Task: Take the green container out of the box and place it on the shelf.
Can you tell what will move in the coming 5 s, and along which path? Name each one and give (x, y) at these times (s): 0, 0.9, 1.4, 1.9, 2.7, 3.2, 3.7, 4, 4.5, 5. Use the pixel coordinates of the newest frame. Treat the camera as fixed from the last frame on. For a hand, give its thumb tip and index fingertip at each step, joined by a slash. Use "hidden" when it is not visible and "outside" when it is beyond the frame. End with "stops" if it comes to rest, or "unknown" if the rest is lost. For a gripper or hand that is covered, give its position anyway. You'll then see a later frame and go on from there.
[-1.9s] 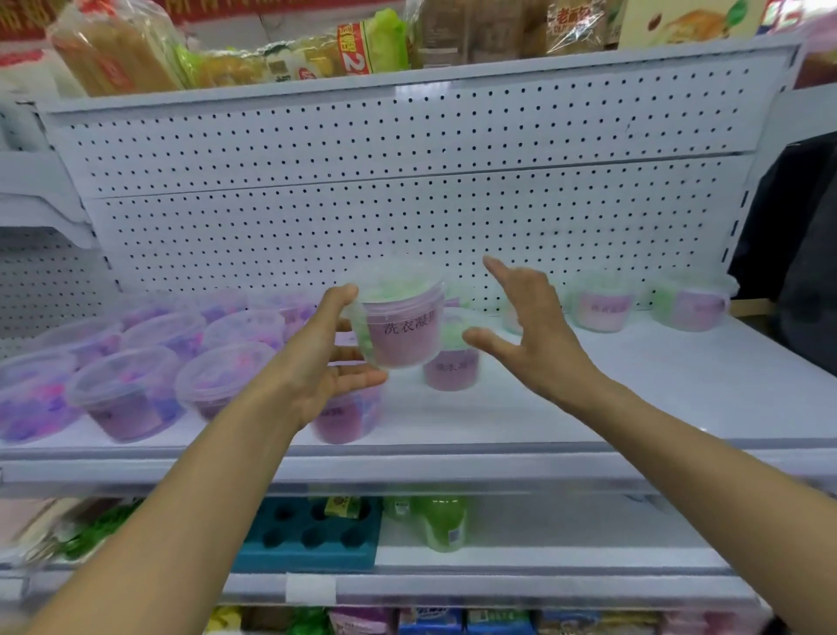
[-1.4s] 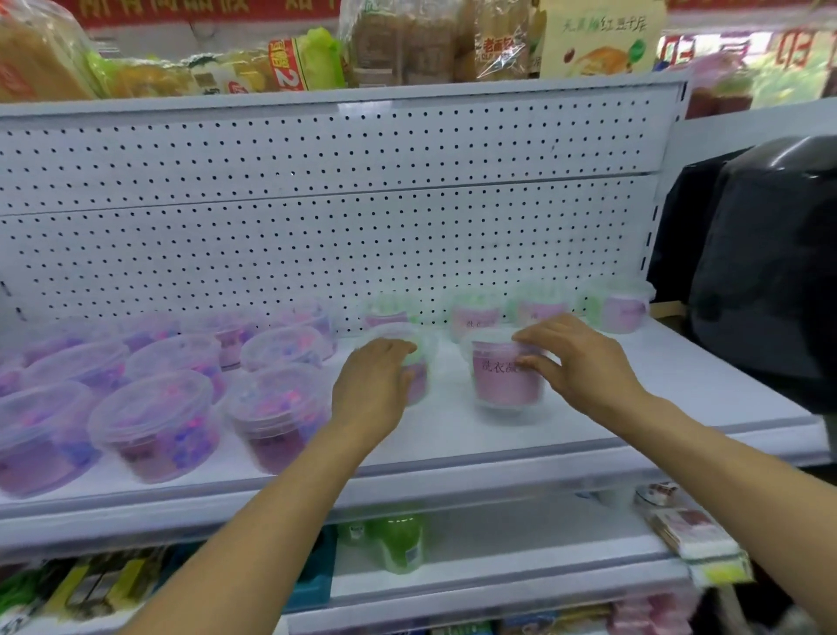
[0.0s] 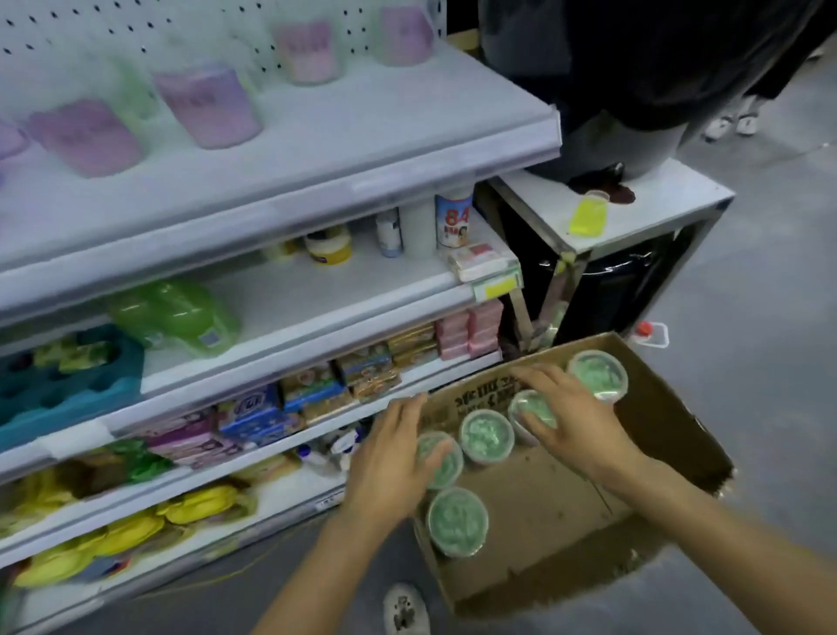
clear tub of green pods: (487, 437) (491, 436) (503, 420) (471, 339) (324, 52) outside (322, 36) (334, 49) (331, 57) (331, 57)
clear tub of green pods: (439, 460) (444, 461) (431, 440) (352, 384) (188, 130) (272, 103) (444, 41) stops
left hand: (452, 433)/(428, 384) (426, 451)/(415, 441) (402, 425)/(404, 428) (293, 361)/(306, 369) (103, 91)/(125, 108) (201, 48)/(215, 67) (323, 50)/(327, 23) (324, 46)/(332, 32) (372, 82)/(349, 21) (503, 384)/(491, 342)
right hand: (516, 409)/(511, 366) (507, 441)/(509, 446) (532, 413)/(528, 410) (514, 307)/(523, 321) (338, 37)/(351, 41) (314, 81)/(264, 17) (463, 19)/(472, 15) (449, 31)/(455, 29) (445, 61)/outside (569, 373)/(568, 335)

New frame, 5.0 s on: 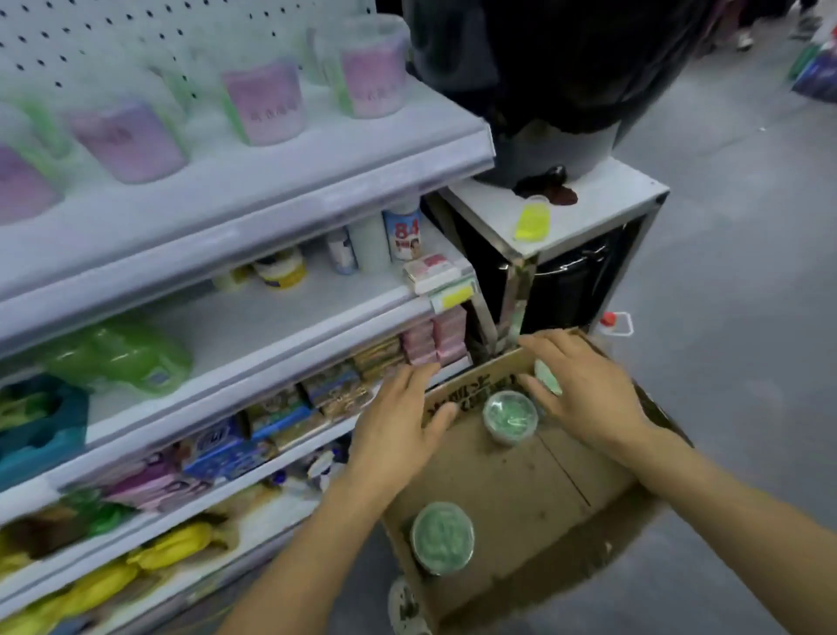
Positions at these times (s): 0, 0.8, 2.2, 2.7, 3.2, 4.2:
clear tub of green pods: (510, 418) (508, 417) (378, 343) (52, 176) outside outside
clear tub of green pods: (442, 538) (443, 542) (274, 439) outside outside (116, 125)
left hand: (455, 399)/(441, 358) (444, 513)/(435, 514) (228, 418)/(237, 430) outside outside (5, 189)/outside
right hand: (520, 381)/(516, 343) (522, 429)/(531, 432) (420, 309)/(432, 322) (86, 133)/(79, 123) (9, 139)/(28, 139) (169, 120)/(159, 88)

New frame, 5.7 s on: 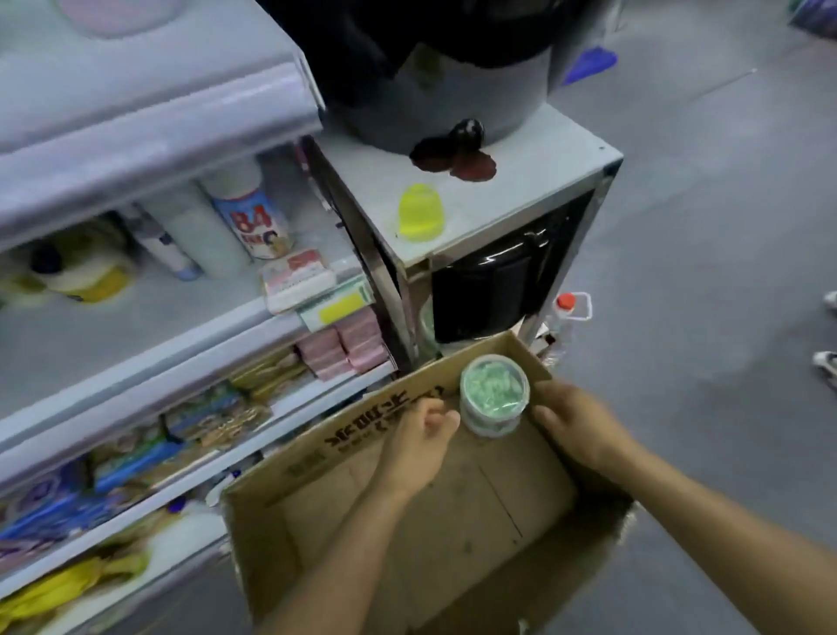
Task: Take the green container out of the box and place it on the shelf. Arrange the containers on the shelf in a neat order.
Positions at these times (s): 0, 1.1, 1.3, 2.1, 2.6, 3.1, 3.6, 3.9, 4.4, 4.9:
clear tub of green pods: (490, 420) (478, 418) (453, 412) outside outside outside outside outside outside outside
clear tub of green pods: (494, 389) (401, 407) (347, 424) outside outside outside outside outside outside outside
left hand: (458, 412)/(446, 405) (375, 412)/(377, 413) (306, 429)/(317, 434) outside outside unknown
right hand: (532, 407)/(524, 393) (513, 424)/(510, 425) (490, 392)/(486, 405) outside outside outside outside outside outside outside

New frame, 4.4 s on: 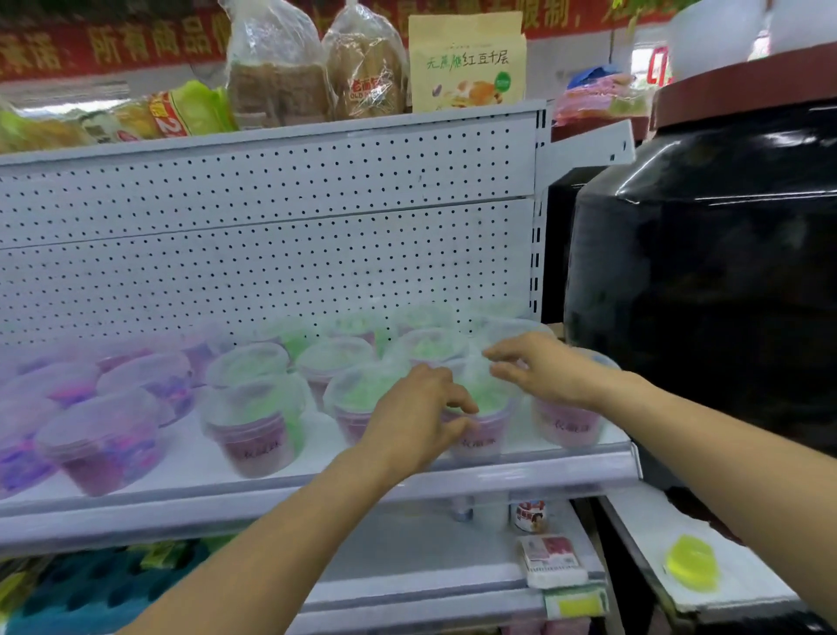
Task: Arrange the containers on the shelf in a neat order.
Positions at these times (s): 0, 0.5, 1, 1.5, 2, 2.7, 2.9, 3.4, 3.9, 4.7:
clear tub of green pods: (476, 414) (476, 414) (476, 414) (476, 414) (476, 414) (476, 414) (474, 409) (461, 409) (453, 403) (455, 406)
clear tub of green pods: (573, 403) (573, 403) (573, 403) (573, 403) (573, 403) (573, 403) (574, 397) (548, 396) (537, 393) (531, 401)
clear tub of green pods: (351, 330) (351, 330) (351, 330) (351, 330) (351, 330) (351, 330) (351, 330) (351, 330) (351, 330) (372, 331)
left hand: (474, 415)/(476, 407) (453, 360)/(453, 363) (405, 322)/(406, 310) (425, 321)/(420, 314) (424, 363)/(424, 339) (451, 351)/(445, 347) (471, 413)/(466, 377) (467, 414)/(444, 387) (454, 408)/(433, 382) (348, 319)/(332, 326)
right hand: (491, 364)/(484, 353) (475, 323)/(471, 325) (508, 314)/(523, 322) (499, 314)/(504, 315) (509, 353)/(500, 333) (502, 331)/(495, 325) (535, 374)/(530, 350) (545, 403)/(526, 370) (534, 402)/(517, 369) (438, 324)/(432, 315)

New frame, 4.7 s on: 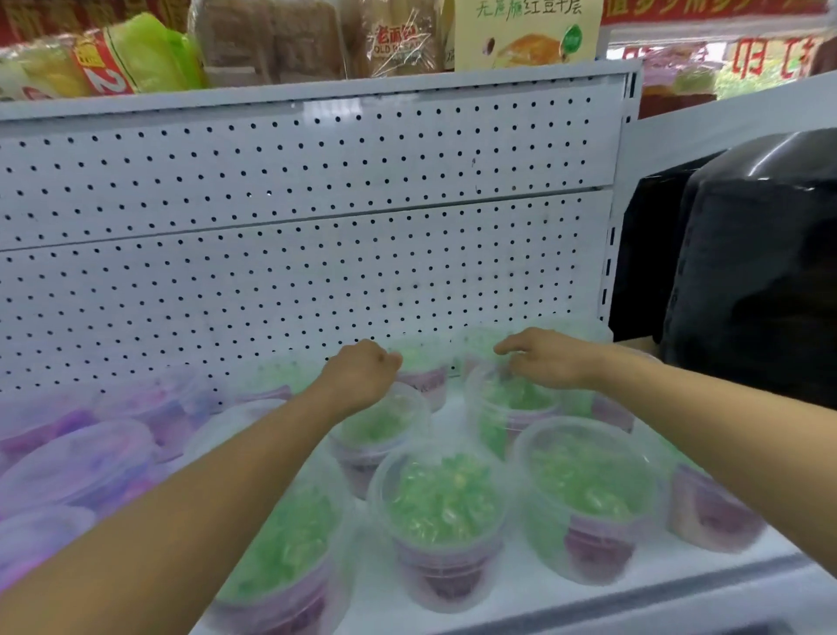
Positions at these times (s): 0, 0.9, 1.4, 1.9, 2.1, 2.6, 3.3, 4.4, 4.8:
clear tub of green pods: (379, 432) (422, 413) (421, 415) (413, 417) (413, 417) (413, 417) (413, 417) (405, 424) (404, 428)
clear tub of green pods: (587, 495) (587, 495) (587, 495) (577, 496) (579, 497) (582, 523) stops
clear tub of green pods: (418, 371) (411, 359) (411, 359) (411, 359) (411, 359) (411, 359) (393, 369) stops
clear tub of green pods: (268, 384) (268, 384) (268, 384) (268, 384) (268, 384) (268, 384) (321, 382) (324, 390) (306, 384)
left hand: (390, 358)/(373, 373) (412, 428)/(394, 396) (412, 413)/(394, 384) (456, 557)/(411, 486) (460, 557)/(411, 490) (256, 400)/(243, 399) (307, 383)/(311, 366) (311, 386)/(315, 386) (291, 379)/(300, 362)
right hand: (515, 360)/(496, 345) (515, 414)/(500, 397) (522, 412)/(504, 382) (606, 545)/(564, 471) (602, 547)/(564, 473) (439, 386)/(448, 398) (394, 367)/(412, 375) (394, 401)/(398, 382) (395, 409)/(395, 390)

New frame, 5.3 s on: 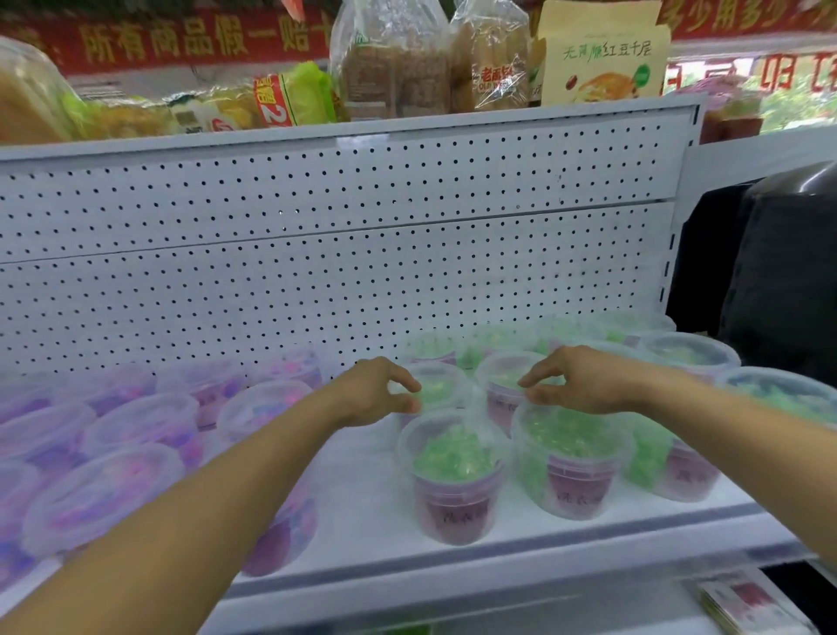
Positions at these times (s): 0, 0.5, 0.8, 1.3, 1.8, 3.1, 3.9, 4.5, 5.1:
clear tub of green pods: (454, 474) (454, 474) (459, 473) (459, 471) (456, 465) (483, 476) stops
clear tub of green pods: (674, 458) (674, 458) (674, 458) (672, 455) (653, 430) hidden hidden hidden hidden
clear tub of pink and blue pods: (288, 368) (288, 368) (288, 368) (288, 368) (288, 368) (288, 368) (277, 378) (237, 374) (237, 374)
clear tub of pink and blue pods: (203, 389) (203, 389) (203, 389) (203, 389) (203, 389) (203, 389) (208, 376) (179, 380) (179, 380)
clear tub of pink and blue pods: (262, 410) (262, 410) (262, 410) (262, 410) (262, 410) (262, 410) (262, 410) (260, 427) (262, 423)
clear tub of pink and blue pods: (141, 428) (141, 428) (141, 428) (141, 428) (141, 428) (141, 428) (141, 428) (147, 431) (176, 422)
left hand: (421, 404)/(419, 388) (426, 390)/(427, 377) (479, 495)/(451, 433) (483, 489)/(455, 424) (505, 485)/(439, 399) (150, 357)/(163, 345) (194, 372)/(197, 380) (128, 420)/(159, 388) (151, 435)/(174, 400)
right hand: (526, 394)/(517, 384) (541, 407)/(528, 382) (584, 487)/(550, 422) (647, 489)/(602, 394) (709, 460)/(672, 412) (322, 380)/(322, 358) (273, 367)/(277, 370) (228, 412)/(244, 384) (229, 432)/(252, 396)

